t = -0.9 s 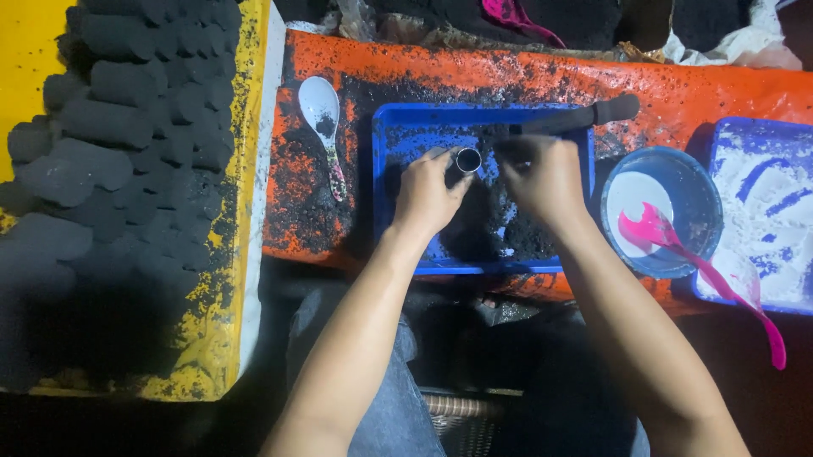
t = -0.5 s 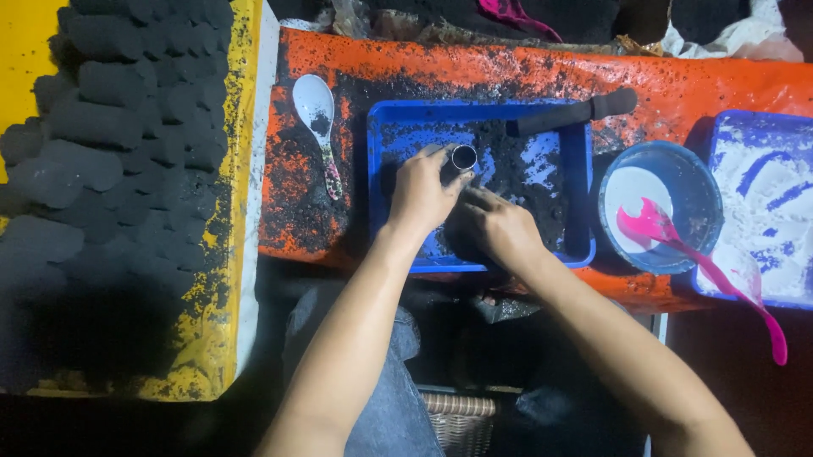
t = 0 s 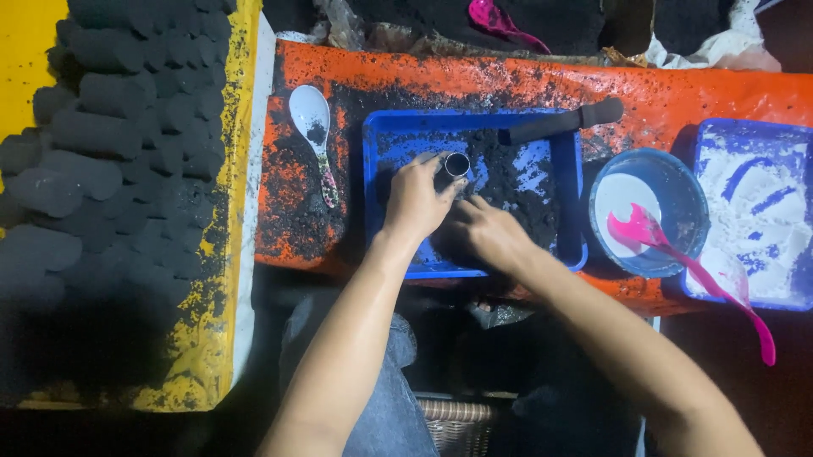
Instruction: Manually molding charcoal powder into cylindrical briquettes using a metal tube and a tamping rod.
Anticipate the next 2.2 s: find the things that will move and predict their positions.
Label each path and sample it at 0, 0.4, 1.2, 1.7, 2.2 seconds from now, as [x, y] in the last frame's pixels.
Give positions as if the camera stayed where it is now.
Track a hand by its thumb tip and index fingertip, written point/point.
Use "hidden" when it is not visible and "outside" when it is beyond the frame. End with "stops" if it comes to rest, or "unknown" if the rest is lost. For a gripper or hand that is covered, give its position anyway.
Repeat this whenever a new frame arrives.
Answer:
right hand: [461, 235]/[454, 226] [521, 246]/[518, 192] [514, 174]/[508, 160] [458, 158]/[457, 143] [476, 156]/[469, 142]

